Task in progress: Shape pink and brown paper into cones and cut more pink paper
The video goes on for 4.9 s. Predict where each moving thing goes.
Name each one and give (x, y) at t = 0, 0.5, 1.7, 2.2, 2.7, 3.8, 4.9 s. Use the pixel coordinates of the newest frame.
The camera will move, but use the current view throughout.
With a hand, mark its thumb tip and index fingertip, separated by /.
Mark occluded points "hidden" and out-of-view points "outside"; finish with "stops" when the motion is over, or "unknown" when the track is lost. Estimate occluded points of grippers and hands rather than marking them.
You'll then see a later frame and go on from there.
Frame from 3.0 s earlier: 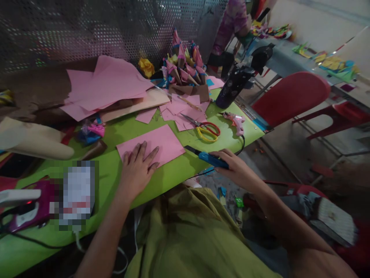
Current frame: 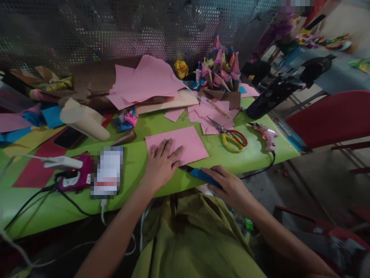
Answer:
blue utility knife: (201, 175) (202, 174) (188, 187) (226, 177) (229, 174) (229, 171) (179, 187)
left hand: (179, 161)/(183, 146) (176, 159)/(179, 145) (171, 157)/(178, 145) (176, 161)/(177, 144) (175, 160)/(176, 143) stops
right hand: (211, 183)/(201, 171) (213, 180)/(203, 170) (204, 191)/(190, 180) (234, 184)/(225, 171) (237, 182)/(229, 170) (236, 178)/(228, 165) (194, 194)/(181, 183)

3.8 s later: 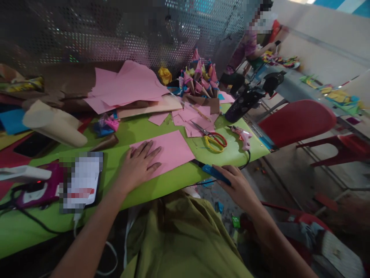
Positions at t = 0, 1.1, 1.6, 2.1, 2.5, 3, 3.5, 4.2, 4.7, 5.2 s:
blue utility knife: (212, 171) (167, 190) (194, 121) (194, 115) (193, 111) stops
pink paper sheet: (163, 154) (165, 156) (163, 156) (161, 156) (154, 137) (148, 133) (150, 144) (162, 165) stops
pink paper sheet: hidden hidden hidden hidden hidden (172, 126) (178, 104) (178, 100) stops
left hand: (159, 162)/(161, 147) (159, 163)/(161, 148) (151, 155)/(153, 140) (148, 149)/(147, 144) (141, 134)/(139, 139) (124, 136)/(128, 141) (139, 158)/(117, 144) (161, 189)/(164, 169) (161, 184)/(165, 183) (157, 175)/(156, 181)
right hand: (218, 178)/(210, 166) (179, 197)/(166, 187) (200, 128)/(193, 115) unknown

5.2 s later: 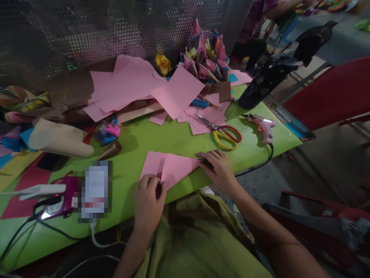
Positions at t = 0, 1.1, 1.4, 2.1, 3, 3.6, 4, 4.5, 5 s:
pink paper sheet: (169, 168) (168, 168) (168, 167) (168, 167) (164, 169) (164, 170) (160, 172) (163, 172) (160, 175)
left hand: (162, 182)/(162, 187) (161, 180)/(161, 186) (161, 180)/(161, 186) (162, 179)/(162, 185) (175, 191)/(183, 173) (180, 193)/(181, 175) (171, 198)/(175, 177) (179, 202)/(176, 179) (160, 220)/(158, 197)
right hand: (199, 162)/(195, 158) (198, 160)/(194, 157) (198, 160)/(194, 156) (200, 159)/(194, 155) (200, 158)/(195, 154) (191, 192)/(181, 178) (207, 173)/(200, 162) (184, 194)/(173, 180) (174, 193)/(165, 181)

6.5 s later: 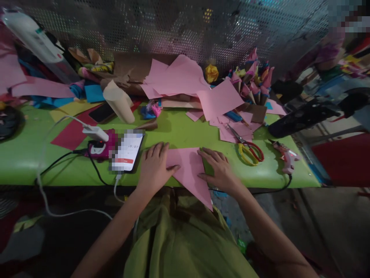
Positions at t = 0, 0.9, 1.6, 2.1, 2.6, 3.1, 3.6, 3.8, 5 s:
pink paper sheet: (188, 168) (193, 153) (197, 150) (200, 157) (200, 141) (230, 159) (197, 135) (189, 137) (198, 158)
left hand: (176, 164)/(167, 144) (179, 143)/(176, 139) (179, 143)/(178, 142) (172, 147)/(176, 144) (180, 144)/(177, 143) (186, 153)/(193, 158) (198, 152)/(192, 151) (198, 149)/(192, 149) (189, 176)/(196, 153)
right hand: (200, 173)/(196, 151) (203, 153)/(201, 147) (206, 147)/(206, 140) (212, 148)/(212, 145) (210, 151)/(211, 145) (238, 149)/(219, 147) (217, 135)/(204, 132) (216, 148)/(209, 144) (217, 166)/(215, 168)

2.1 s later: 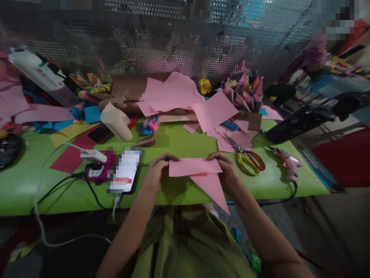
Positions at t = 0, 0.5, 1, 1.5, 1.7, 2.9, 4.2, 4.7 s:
pink paper sheet: (200, 173) (198, 156) (230, 176) (194, 152) (187, 153) (199, 173) (195, 170) (195, 170)
left hand: (171, 164)/(175, 161) (179, 161)/(176, 160) (185, 172)/(193, 175) (197, 169)/(191, 167) (197, 166)/(191, 165) (191, 193)/(196, 168) (186, 181)/(185, 184) (184, 181)/(186, 168)
right hand: (211, 163)/(211, 160) (210, 165)/(210, 159) (236, 167)/(218, 162) (215, 151)/(202, 148) (214, 164)/(208, 158) (219, 181)/(217, 182) (216, 173)/(220, 180) (216, 173)/(215, 168)

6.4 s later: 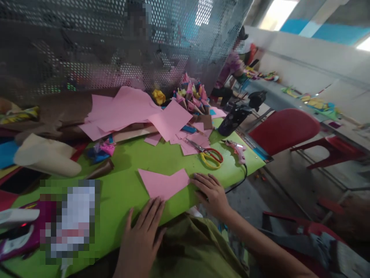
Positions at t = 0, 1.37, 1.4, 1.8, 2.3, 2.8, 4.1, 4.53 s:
blue utility knife: (188, 129) hidden hidden (213, 181) (214, 192) (212, 195) (208, 202) (215, 203)
left hand: (158, 223)/(167, 202) (159, 203)/(167, 192) (160, 202)/(168, 194) (164, 197)/(166, 196) (164, 190)/(164, 189) (177, 202)/(185, 188) unknown

